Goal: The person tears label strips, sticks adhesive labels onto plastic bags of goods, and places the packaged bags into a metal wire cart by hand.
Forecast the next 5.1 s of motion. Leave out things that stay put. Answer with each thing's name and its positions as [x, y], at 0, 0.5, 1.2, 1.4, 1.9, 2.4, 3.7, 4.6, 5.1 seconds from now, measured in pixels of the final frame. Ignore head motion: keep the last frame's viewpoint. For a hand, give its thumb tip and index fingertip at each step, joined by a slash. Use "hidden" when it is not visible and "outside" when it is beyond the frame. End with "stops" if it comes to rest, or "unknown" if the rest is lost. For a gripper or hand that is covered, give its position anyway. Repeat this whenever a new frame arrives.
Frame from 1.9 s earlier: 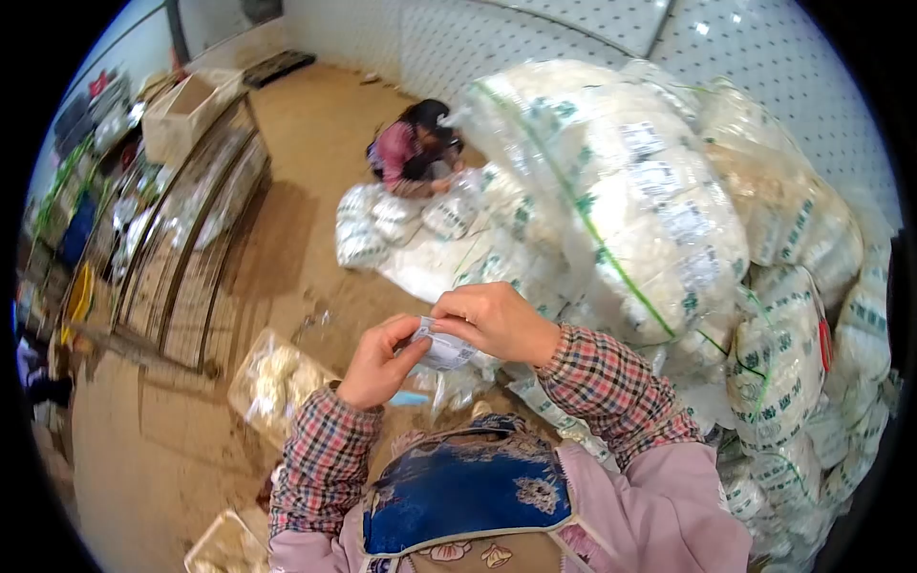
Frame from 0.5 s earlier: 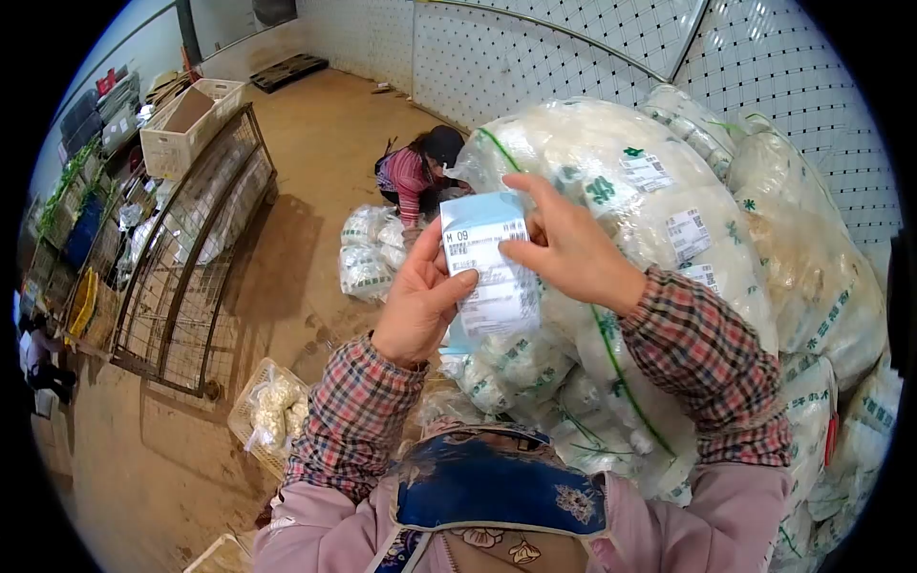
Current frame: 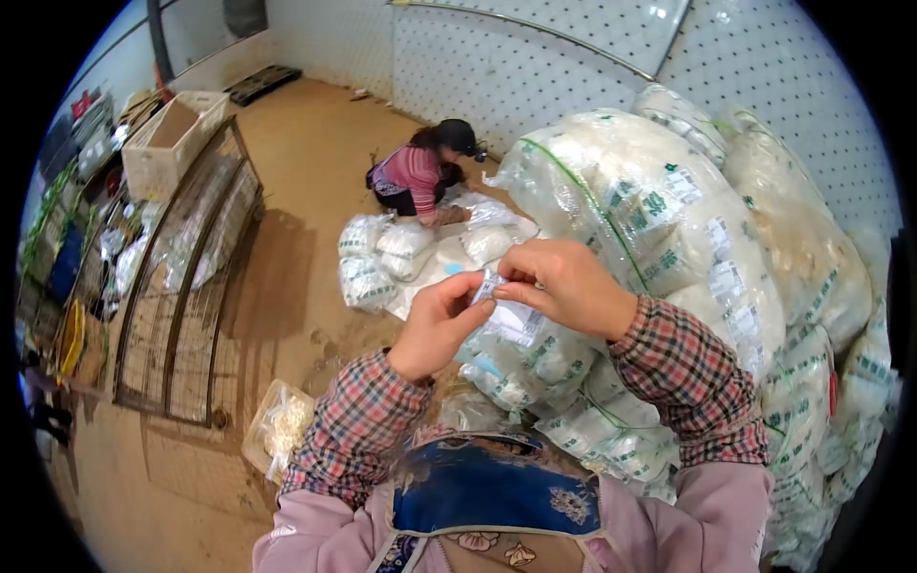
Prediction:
light blue label backing strip: [487, 329] [494, 281] [557, 230] [560, 227] [509, 210] [440, 214] [520, 191] [529, 205] [540, 163]
white adhesive label: [494, 291] [663, 116] [647, 141] [643, 148] stops
white adhesive label: [513, 324] [494, 236] [571, 206] [569, 205] [516, 172] [465, 193] hidden [544, 172] [593, 137]
large plastic bag of white goods with green tie: [645, 244] [615, 241] [631, 245] [636, 239] [633, 214] stops
left hand: [491, 303]/[497, 280] [490, 212]/[503, 170] [586, 176]/[598, 165] [583, 177]/[597, 164] [510, 159]/[515, 137] [417, 165]/[439, 155] [526, 183]/[533, 172] [532, 157]/[541, 156] [520, 139]/[526, 133]
right hand: [508, 286]/[512, 265] [681, 98]/[669, 102] [671, 123]/[667, 122] [660, 163]/[649, 152] [602, 148]/[602, 117] [477, 186]/[465, 161] [549, 212]/[547, 192] [561, 180]/[564, 170] [581, 144]/[583, 135]

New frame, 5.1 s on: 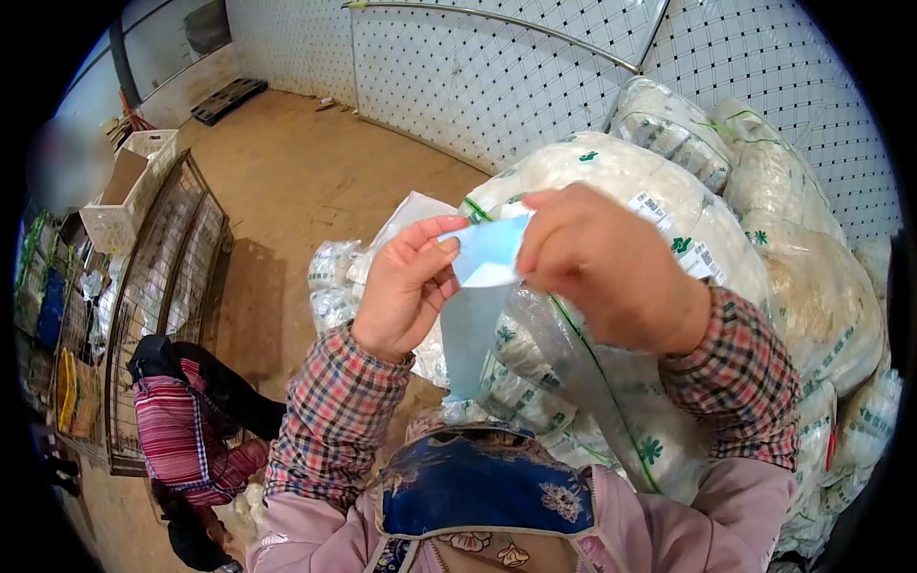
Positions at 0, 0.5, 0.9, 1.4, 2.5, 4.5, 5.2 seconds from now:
light blue label backing strip: [473, 301] [542, 230] [475, 266] [484, 270] [389, 313] [325, 426] [415, 501]
white adhesive label: [568, 223] [631, 159] [589, 190] [585, 180] [582, 183] hidden [649, 235]
large plastic bag of white goods with green tie: [623, 279] [625, 294] [611, 295] [606, 294] [593, 290] [648, 325] [648, 325]
left hand: [448, 238]/[461, 220] [562, 183]/[595, 174] [500, 216]/[529, 208] [495, 216]/[522, 204] [347, 281]/[359, 256] [321, 531]/[323, 516] [402, 520]/[393, 500]
right hand: [539, 278]/[540, 276] [624, 133]/[600, 96] [575, 172]/[537, 134] [580, 183]/[539, 133] [573, 192]/[542, 142] [433, 382]/[424, 368] [517, 213]/[524, 198]

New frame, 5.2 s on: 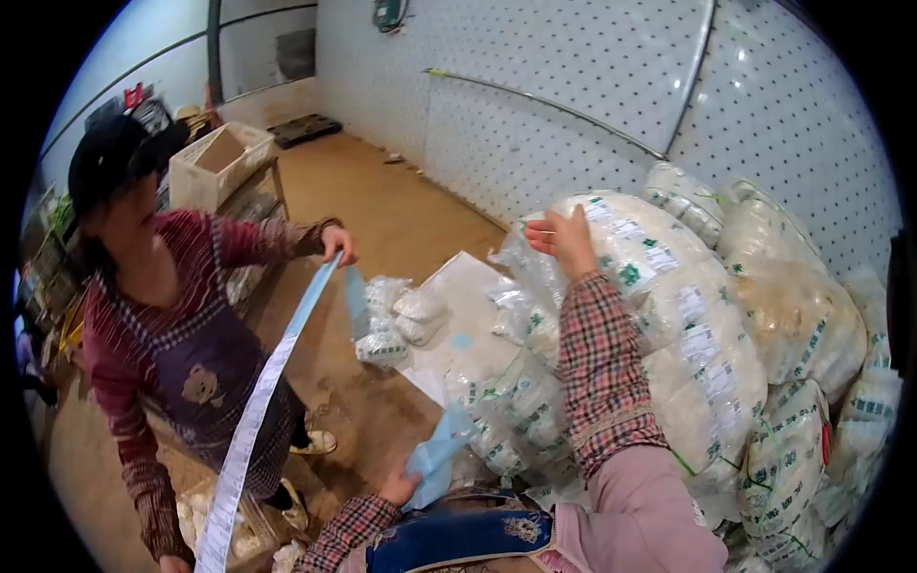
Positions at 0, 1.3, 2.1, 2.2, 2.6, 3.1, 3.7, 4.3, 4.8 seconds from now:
light blue label backing strip: [436, 456] [475, 555] [506, 538] [491, 530] [424, 483] [469, 497] [570, 524] [538, 505] [538, 505]
large plastic bag of white goods with green tie: [666, 322] [666, 322] [666, 322] [666, 322] [666, 322] [666, 322] [631, 350] [647, 339] [644, 340]
left hand: [419, 470]/[415, 454] [473, 536]/[467, 514] [518, 531]/[522, 522] [503, 524]/[508, 518] [436, 509]/[428, 492] [484, 501]/[467, 479] [581, 516]/[593, 490] [684, 484]/[681, 477] [689, 475]/[689, 496]
right hand: [550, 203]/[555, 206] [474, 539]/[463, 529] [517, 561]/[526, 529] [518, 553]/[530, 522] [580, 532]/[589, 516] [692, 476]/[710, 467] [740, 419]/[745, 403] [742, 418]/[743, 410] [740, 420]/[740, 409]

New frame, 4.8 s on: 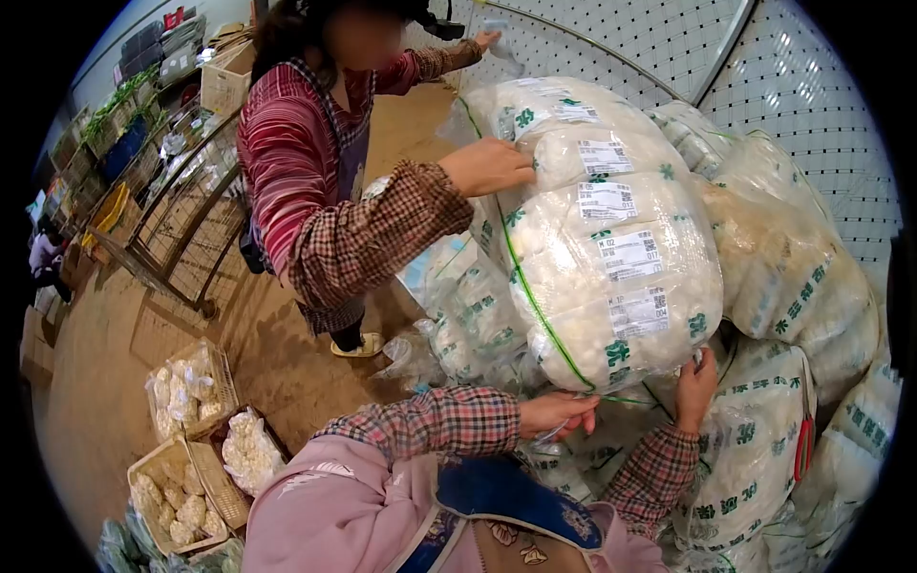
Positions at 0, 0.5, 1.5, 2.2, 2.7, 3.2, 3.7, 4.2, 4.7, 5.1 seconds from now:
large plastic bag of white goods with green tie: [595, 236] [602, 238] [595, 233] [493, 243] [488, 237] stops
left hand: [596, 392]/[592, 425] [595, 395]/[587, 426] [552, 406]/[538, 424] [393, 367]/[404, 367] [393, 360]/[396, 370] [390, 361]/[399, 364] stops
right hand: [691, 357]/[694, 343] [699, 362]/[705, 349] [647, 136]/[638, 133] [612, 182]/[615, 163] [607, 185]/[603, 163] stops

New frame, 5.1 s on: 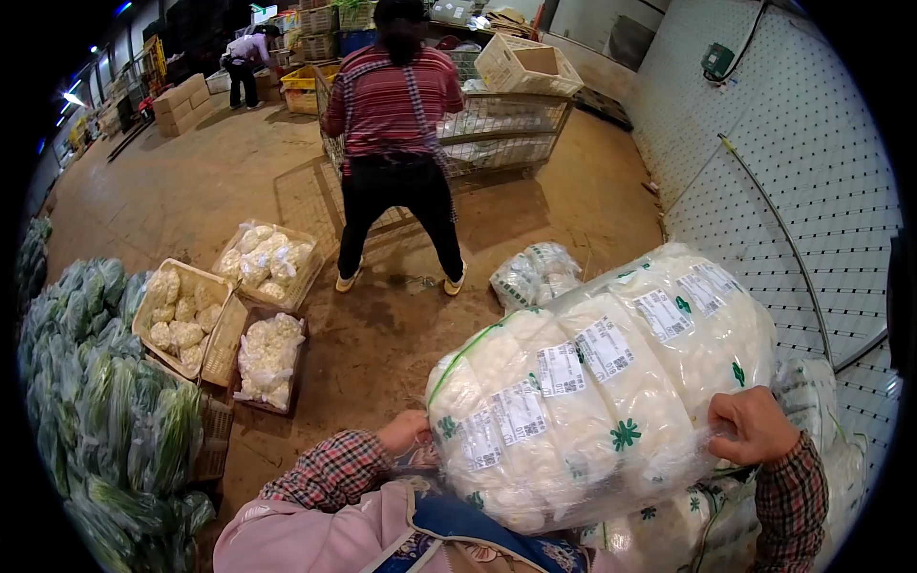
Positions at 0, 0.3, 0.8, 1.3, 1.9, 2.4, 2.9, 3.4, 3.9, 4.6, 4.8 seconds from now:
large plastic bag of white goods with green tie: [600, 382] [601, 382] [601, 382] [605, 382] [604, 382] [611, 383] [603, 384] [561, 335] [454, 289] [428, 182] [438, 138]
left hand: [433, 417]/[437, 430] [432, 419]/[435, 434] [434, 424]/[440, 432] [436, 434]/[448, 425] [434, 432]/[445, 425] [433, 420]/[438, 430] [429, 417]/[429, 422] [400, 362]/[403, 373] [321, 302]/[321, 306] [306, 213]/[308, 214] [332, 179]/[335, 180]
right hand: [712, 442]/[725, 424] [713, 442]/[724, 422] [712, 442]/[724, 423] [712, 442]/[722, 422] [709, 445]/[722, 422] [711, 449]/[731, 430] [714, 440]/[743, 412] [667, 421]/[680, 401] [519, 335]/[521, 330] [486, 189]/[487, 188] [503, 130]/[502, 128]

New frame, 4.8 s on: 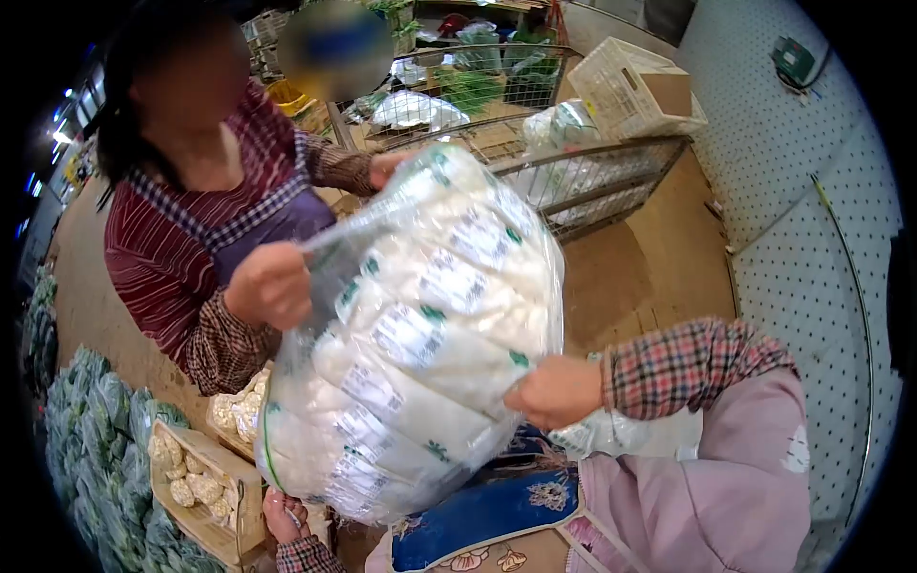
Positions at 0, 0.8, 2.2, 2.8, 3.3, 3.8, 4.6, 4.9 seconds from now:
large plastic bag of white goods with green tie: [415, 337] [347, 219] [446, 295] [447, 310] [422, 280] [327, 328] hidden hidden
left hand: [277, 485]/[281, 488] [190, 323]/[200, 332] [376, 302]/[382, 302] [413, 348]/[407, 353] [305, 276]/[317, 276] [326, 180]/[336, 159] outside [610, 568]/[614, 557]
right hand: [531, 409]/[530, 399] [479, 175]/[484, 163] [436, 316]/[440, 322] [471, 327]/[474, 332] [460, 327]/[466, 324] [394, 306]/[397, 315] outside outside

